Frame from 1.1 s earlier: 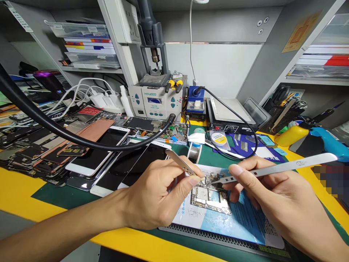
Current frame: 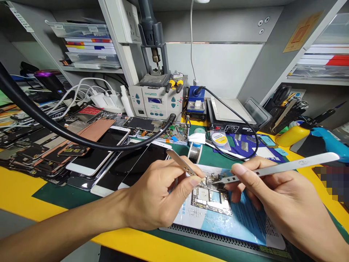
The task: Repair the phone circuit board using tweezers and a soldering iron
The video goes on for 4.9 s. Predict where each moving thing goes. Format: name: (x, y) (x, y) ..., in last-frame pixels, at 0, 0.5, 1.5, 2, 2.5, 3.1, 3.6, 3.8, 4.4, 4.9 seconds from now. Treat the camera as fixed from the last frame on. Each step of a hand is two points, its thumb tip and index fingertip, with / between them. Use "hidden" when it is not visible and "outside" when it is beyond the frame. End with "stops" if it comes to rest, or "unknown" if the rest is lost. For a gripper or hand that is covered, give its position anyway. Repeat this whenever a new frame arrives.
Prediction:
curved-tip silver tweezers with slots: (273, 170) (274, 182) hidden hidden (268, 178) (273, 172) (277, 173) (275, 172) (275, 171) (282, 171)
left hand: (196, 178)/(207, 183) (195, 179)/(206, 182) (193, 176)/(199, 181) unknown
right hand: (231, 165)/(235, 188) (233, 175)/(234, 196) unknown

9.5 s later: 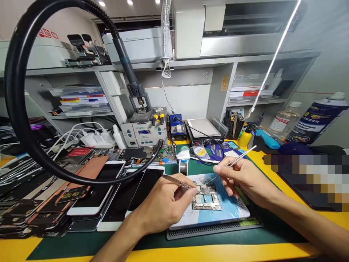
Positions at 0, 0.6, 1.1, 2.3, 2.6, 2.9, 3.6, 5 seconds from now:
straight metal tweezers: (180, 183) (179, 180) (177, 181) (180, 187) (180, 189) (180, 187) (183, 186) (181, 191)
curved-tip silver tweezers with slots: (231, 164) (229, 164) (226, 160) (232, 175) (236, 167) (239, 172) (242, 181) (245, 189)
right hand: (213, 170)/(221, 174) (209, 164)/(223, 173) (209, 163)/(216, 175) (216, 175)/(223, 196) (215, 170)/(225, 193) (217, 183)/(225, 189) (212, 188)/(227, 194) (217, 193)/(229, 202)

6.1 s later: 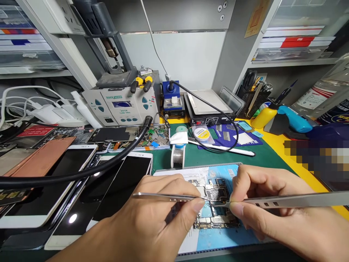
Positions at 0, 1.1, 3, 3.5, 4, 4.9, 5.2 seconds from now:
straight metal tweezers: (172, 198) (173, 189) (179, 198) (179, 198) (179, 198) (174, 194) (172, 194)
curved-tip silver tweezers with slots: (284, 202) (277, 185) (321, 182) (318, 180) (302, 181) (324, 167) (319, 167)
left hand: (188, 199)/(199, 208) (188, 197)/(195, 196) unknown
right hand: (225, 206)/(245, 216) (231, 186)/(248, 196) (250, 186)/(260, 187) (247, 183)/(259, 187) (244, 170)/(250, 183) (249, 171)/(255, 182) (243, 170)/(249, 180)

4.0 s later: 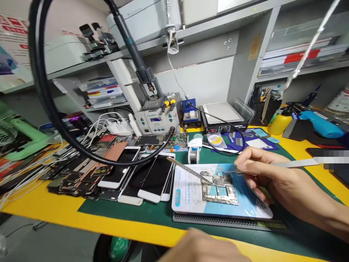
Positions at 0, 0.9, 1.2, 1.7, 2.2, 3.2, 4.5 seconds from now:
curved-tip silver tweezers with slots: (278, 166) (293, 156) (292, 157) (292, 151) (273, 154) (263, 153) (252, 160)
right hand: (236, 159)/(244, 170) (241, 160)/(248, 170) (238, 161)/(245, 170) (243, 159)/(246, 167) (237, 152)/(235, 172) (221, 164)/(229, 178) (222, 168)/(226, 173)

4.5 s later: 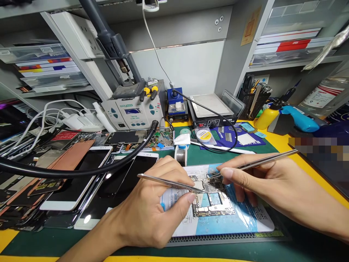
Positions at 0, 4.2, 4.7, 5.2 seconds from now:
straight metal tweezers: (171, 183) (165, 179) (167, 176) (169, 181)
curved-tip silver tweezers with slots: (254, 164) hidden hidden (238, 169)
left hand: (186, 195)/(196, 194) (183, 204)/(191, 174) (185, 205)/(189, 173) (156, 211)/(173, 163)

